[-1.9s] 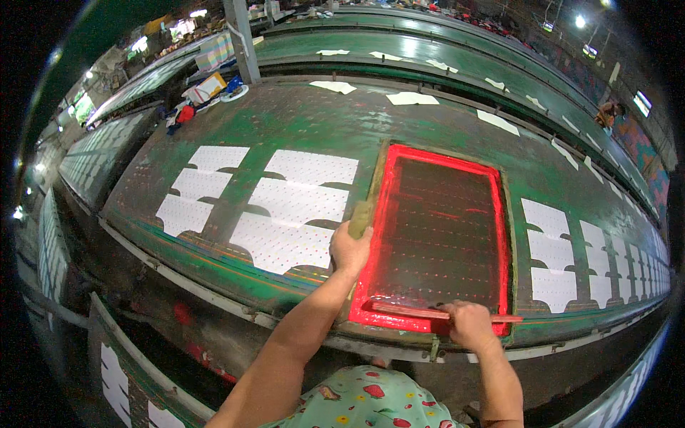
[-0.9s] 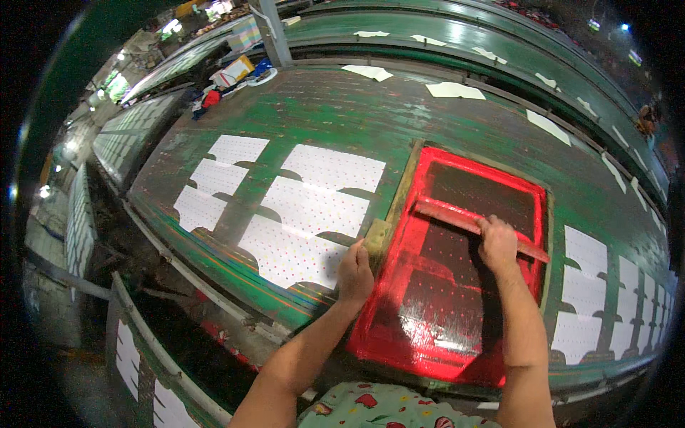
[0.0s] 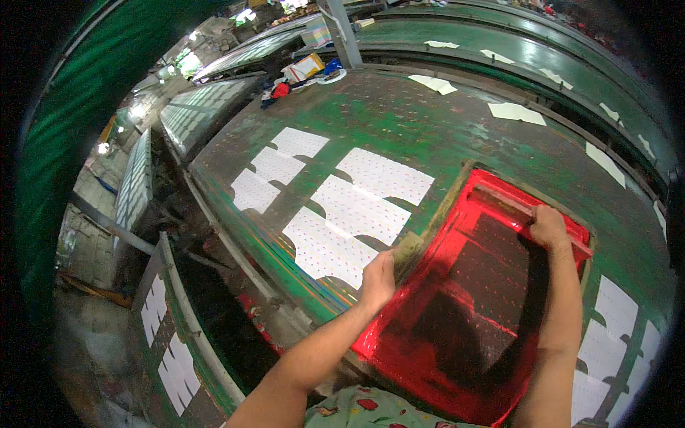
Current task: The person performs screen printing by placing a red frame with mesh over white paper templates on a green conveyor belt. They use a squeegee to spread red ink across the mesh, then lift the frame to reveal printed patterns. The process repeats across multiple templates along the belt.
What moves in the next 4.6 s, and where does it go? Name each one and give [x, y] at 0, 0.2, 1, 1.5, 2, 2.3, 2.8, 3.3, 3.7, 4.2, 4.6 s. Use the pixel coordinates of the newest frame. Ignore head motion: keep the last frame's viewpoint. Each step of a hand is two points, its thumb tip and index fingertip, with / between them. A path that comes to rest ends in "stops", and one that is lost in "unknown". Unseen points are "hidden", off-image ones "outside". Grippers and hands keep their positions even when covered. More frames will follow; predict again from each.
red-edged screen printing frame: [484, 294] [486, 296] [487, 299] [494, 309] [494, 300] [499, 305] [545, 330] [593, 359] [599, 363] [585, 355] [593, 368]
red-stained wooden squeegee: [534, 219] [522, 256] [435, 392] [434, 397] [434, 397] [434, 397] [434, 397] [434, 397] [434, 397] outside [558, 427]
left hand: [390, 256]/[395, 251] [394, 253]/[400, 249] [417, 263]/[404, 245] [404, 254]/[390, 247] [396, 253]/[394, 249] [394, 254]/[392, 250] [442, 273]/[440, 262] [531, 333]/[527, 323] [543, 344]/[538, 336] [542, 343]/[538, 335] [554, 345]/[550, 331]
right hand: [537, 226]/[536, 220] [523, 268]/[518, 258] [409, 404]/[430, 388] [506, 427]/[519, 418] [498, 412]/[508, 402] [507, 413]/[514, 405] [549, 422]/[554, 414] outside/[579, 427] outside outside outside

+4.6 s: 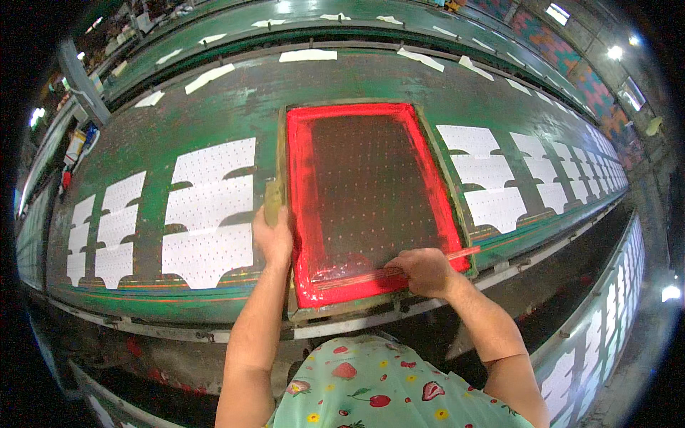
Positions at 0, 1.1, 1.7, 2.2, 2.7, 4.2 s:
red-edged screen printing frame: [369, 198] [362, 189] [358, 185] [358, 191] [357, 189] [365, 198]
red-stained wooden squeegee: [399, 270] [367, 150] [355, 117] [369, 158] [392, 268] [370, 311]
left hand: [282, 209]/[271, 203] [262, 219]/[264, 212] [260, 224]/[262, 219] [266, 215]/[266, 212] [293, 207]/[269, 201] [282, 212]/[268, 215]
right hand: [407, 279]/[391, 269] [368, 149]/[359, 141] [358, 113]/[347, 109] [375, 158]/[364, 156] [406, 270]/[391, 264] [467, 256]/[463, 250]

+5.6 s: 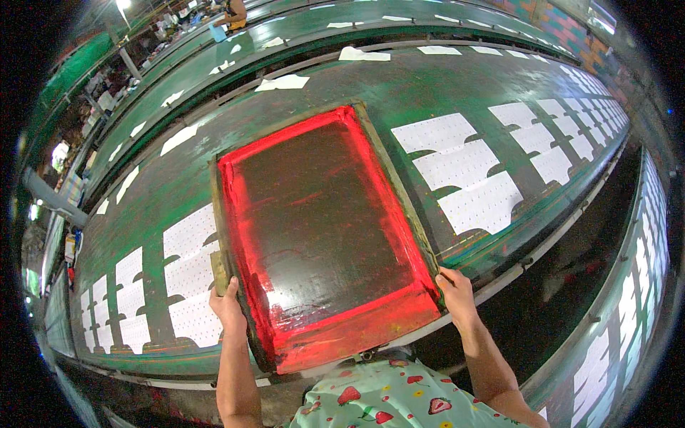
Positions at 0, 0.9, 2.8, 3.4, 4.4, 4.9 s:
red-stained wooden squeegee: [359, 335] [360, 321] [303, 152] [332, 228] [361, 327] [367, 333]
left hand: [235, 279]/[230, 277] [249, 270]/[244, 272] [228, 287]/[229, 280] [230, 278]/[231, 270] [238, 270]/[231, 274] [233, 274]/[230, 276]
right hand: [437, 278]/[439, 269] [369, 331]/[349, 321] [303, 151]/[293, 150] [331, 233]/[319, 231] [397, 331]/[394, 314] [434, 284]/[433, 270]

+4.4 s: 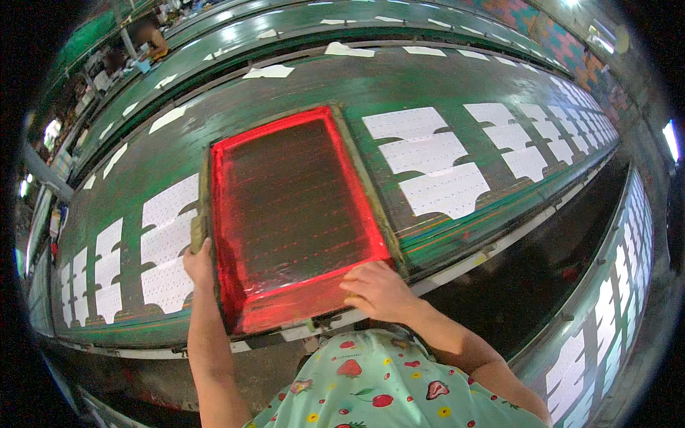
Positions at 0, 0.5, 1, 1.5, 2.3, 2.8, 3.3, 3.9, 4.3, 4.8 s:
red-edged screen printing frame: [294, 212] [296, 206] [293, 207] [348, 181] [431, 160] [424, 169] [433, 162] [431, 160] [427, 164] [421, 160]
red-stained wooden squeegee: [316, 300] [322, 306] [322, 306] [322, 306] [322, 306] [458, 244] [471, 220] [461, 206] [420, 142] [396, 104]
left hand: [207, 239]/[201, 244] [202, 244]/[200, 246] [205, 247]/[203, 248] [246, 218]/[240, 219] [361, 195]/[349, 196] [363, 193]/[351, 197] [362, 186]/[350, 185] [364, 189]/[351, 188] [360, 196]/[349, 194] [358, 198]/[349, 197]
right hand: [348, 302]/[346, 285] [391, 263]/[392, 250] [395, 256]/[396, 252] [447, 219]/[447, 213] [504, 207]/[501, 203] [493, 249]/[482, 231] [479, 228]/[464, 222] [466, 214]/[452, 203] [426, 143]/[414, 138] [400, 103]/[390, 99]

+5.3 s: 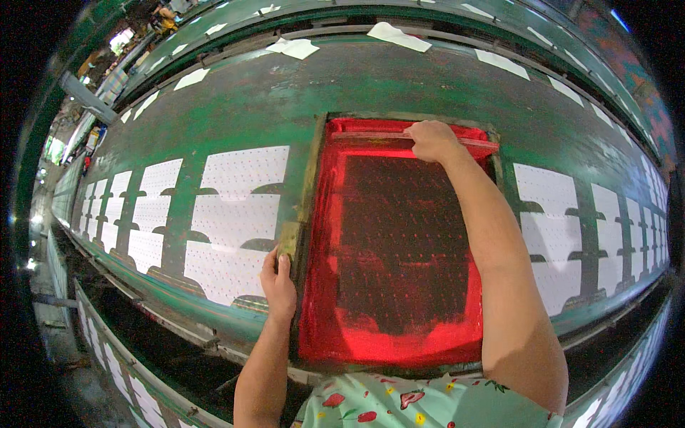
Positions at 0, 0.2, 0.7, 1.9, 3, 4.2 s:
red-edged screen printing frame: [401, 235] [403, 242] [401, 254] [415, 249] [486, 241] [538, 249]
red-stained wooden squeegee: [415, 138] [415, 180] [413, 310] [392, 351] [392, 351] [513, 336]
left hand: [282, 255]/[283, 245] [286, 252]/[285, 242] [304, 246]/[291, 233] [290, 245]/[282, 240] [356, 245]/[345, 239] [487, 260]/[477, 256]
right hand: [419, 145]/[409, 137] [421, 188]/[411, 180] [414, 321]/[400, 308] [487, 334]/[488, 322] [544, 316]/[538, 314] [556, 350]/[563, 333]

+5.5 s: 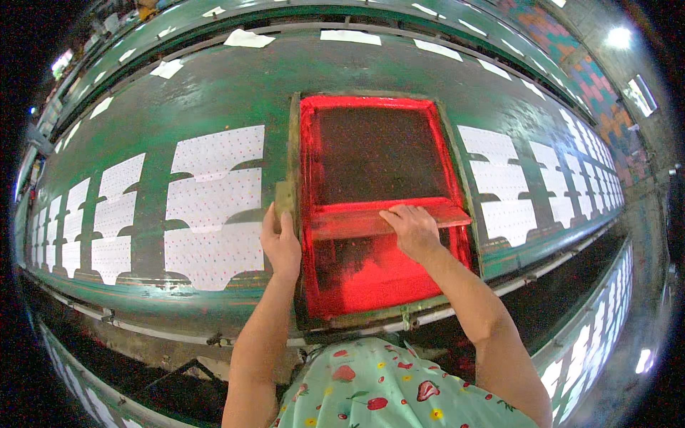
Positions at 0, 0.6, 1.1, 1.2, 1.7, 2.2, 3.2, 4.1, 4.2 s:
red-edged screen printing frame: [380, 203] [376, 184] [375, 187] [377, 189] [384, 202] [384, 203] [389, 204] [422, 188] [437, 187]
red-stained wooden squeegee: [392, 221] [374, 109] [379, 103] [381, 106] [405, 210] [414, 308] [502, 282] stops
left hand: [285, 212]/[276, 201] [276, 221]/[269, 213] [273, 222]/[267, 215] [274, 221]/[266, 215] [279, 213]/[274, 204] [298, 210]/[272, 200] [274, 217]/[262, 218] [305, 206]/[294, 204] [329, 202]/[316, 199]
right hand: [398, 228]/[385, 212] [375, 115]/[365, 109] [380, 110]/[371, 106] [381, 114]/[374, 111] [402, 211]/[389, 209] [398, 304]/[397, 284] [470, 273]/[465, 265] [495, 259]/[494, 249] [501, 254]/[501, 245]

